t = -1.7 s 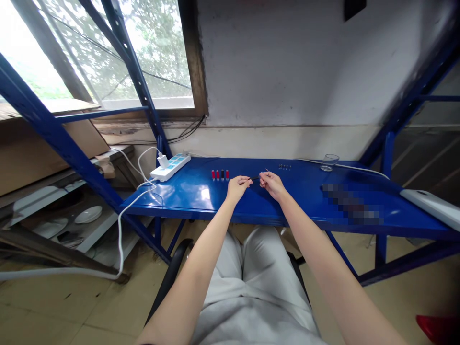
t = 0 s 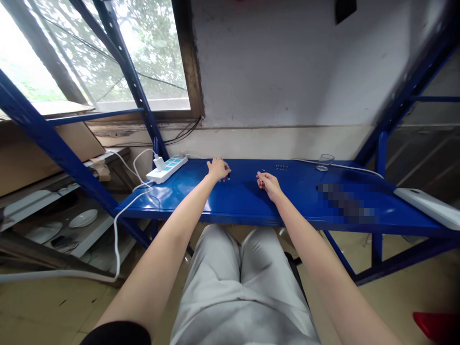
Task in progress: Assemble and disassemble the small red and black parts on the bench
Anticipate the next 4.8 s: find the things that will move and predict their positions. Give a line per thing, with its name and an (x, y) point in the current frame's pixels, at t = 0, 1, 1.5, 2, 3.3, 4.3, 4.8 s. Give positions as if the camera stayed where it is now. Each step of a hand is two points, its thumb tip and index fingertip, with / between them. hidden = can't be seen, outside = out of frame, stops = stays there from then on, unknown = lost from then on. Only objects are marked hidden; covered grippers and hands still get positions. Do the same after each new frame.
black plastic sleeve: (228, 172) (229, 174) (228, 175) (228, 175) (228, 175) (229, 175) (237, 177)
left hand: (231, 170)/(229, 171) (229, 165)/(229, 163) (226, 177)/(228, 183) (226, 178)/(228, 184) (221, 176)/(224, 182) (220, 176)/(223, 182) (236, 181)/(233, 169)
right hand: (258, 172)/(258, 178) (259, 171)/(259, 178) (261, 171)/(263, 178) (261, 172)/(262, 178) (239, 178)/(240, 169) (228, 180)/(228, 175) (240, 179)/(235, 175)

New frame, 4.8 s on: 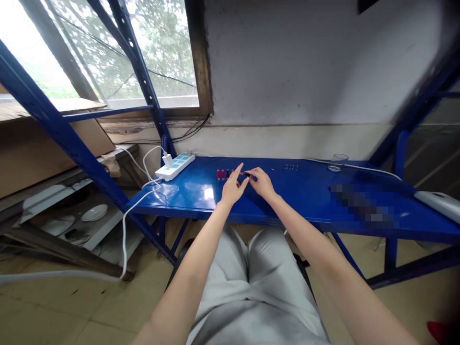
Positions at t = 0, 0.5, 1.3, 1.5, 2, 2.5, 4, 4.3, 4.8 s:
black plastic sleeve: (247, 175) (243, 178) (248, 181) (249, 182) (249, 182) (247, 181) (242, 179) stops
left hand: (247, 180)/(244, 167) (244, 181)/(244, 177) (247, 184)/(246, 180) (247, 183)/(246, 181) (245, 180)/(245, 186) (243, 178)/(243, 184) (235, 174)/(237, 183) (235, 174)/(236, 181) (234, 174)/(235, 180)
right hand: (250, 178)/(244, 173) (253, 179)/(246, 172) (256, 176)/(255, 185) (257, 175)/(257, 186) (256, 175)/(255, 187) (253, 176)/(253, 185) (253, 179)/(249, 178) stops

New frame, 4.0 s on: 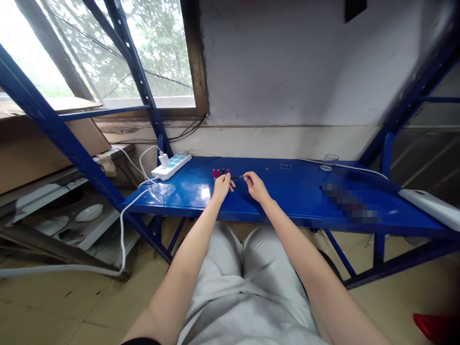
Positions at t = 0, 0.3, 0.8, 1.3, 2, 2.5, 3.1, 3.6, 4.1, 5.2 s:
black plastic sleeve: (235, 177) (234, 177) (231, 176) (237, 182) (237, 182) (238, 184) (264, 169) stops
small silver-grey insert: (241, 177) (241, 177) (242, 175) (239, 178) (239, 178) (240, 182) (269, 166) (269, 167) hidden (269, 169)
left hand: (230, 173)/(232, 182) (230, 173)/(231, 180) (228, 173)/(229, 179) (238, 178)/(237, 181) (239, 179)/(238, 181) (237, 183)/(239, 181) (237, 181)/(237, 181) (238, 182)/(238, 182) (237, 181)/(238, 182) (218, 175)/(221, 177)
right hand: (246, 178)/(243, 177) (245, 180)/(242, 177) (246, 178)/(244, 177) (241, 183)/(241, 184) (240, 183)/(241, 184) (237, 190)/(238, 189) (264, 170)/(265, 171) (264, 171)/(266, 172) unknown

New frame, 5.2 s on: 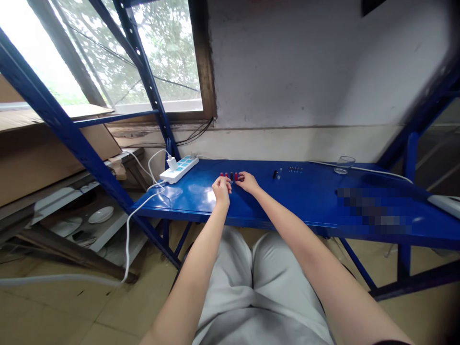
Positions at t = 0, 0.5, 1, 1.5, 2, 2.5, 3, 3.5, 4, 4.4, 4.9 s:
red plastic sleeve: (236, 176) (237, 178) (240, 179) (251, 183) (249, 182) (249, 182) (248, 182) (244, 180) (239, 179) (245, 186) (246, 187)
left hand: (226, 179)/(229, 181) (227, 179)/(230, 182) (232, 179)/(235, 182) (248, 182)/(245, 179) (249, 186)/(247, 182) (247, 183)/(246, 181) (244, 179)/(245, 185) (240, 176)/(241, 182) (236, 175)/(236, 180) (246, 181)/(244, 184) (245, 180)/(244, 185)
right hand: (236, 182)/(237, 174) (235, 182)/(234, 175) (238, 182)/(237, 182) (251, 184)/(247, 179) (253, 184)/(247, 181) (257, 177)/(254, 184) (254, 178)/(254, 188) (252, 180)/(251, 182) (251, 181)/(248, 182) (248, 183)/(246, 184) (245, 185)/(245, 188)

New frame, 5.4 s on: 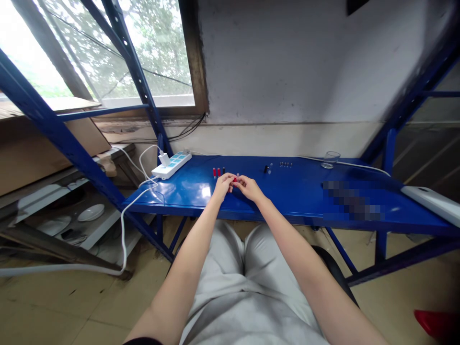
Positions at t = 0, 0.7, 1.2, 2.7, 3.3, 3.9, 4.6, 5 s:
red plastic sleeve: (236, 180) (246, 176) (267, 174) stops
small silver-grey insert: (238, 176) (250, 175) (272, 172) stops
left hand: (235, 177)/(236, 179) (232, 176)/(234, 178) (233, 177)/(235, 179) (233, 178)/(235, 180) (227, 175)/(229, 177) (219, 174)/(222, 176) (222, 175)/(219, 168) (226, 183)/(220, 168)
right hand: (234, 183)/(235, 184) (245, 178)/(246, 180) (267, 176)/(268, 177) (269, 176)/(271, 178) (268, 176)/(271, 177) (268, 176)/(271, 176) (263, 167)/(263, 172) (253, 174)/(253, 181)

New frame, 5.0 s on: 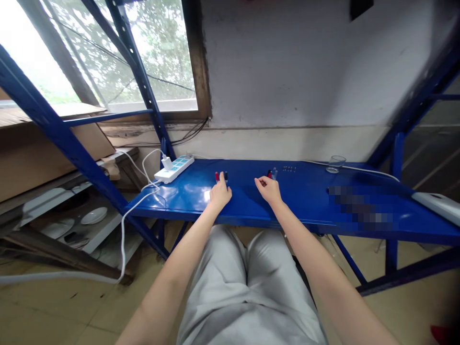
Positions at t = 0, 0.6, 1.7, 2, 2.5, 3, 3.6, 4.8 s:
black plug with silver tip: (226, 176) (234, 179) (244, 180) (247, 180) stops

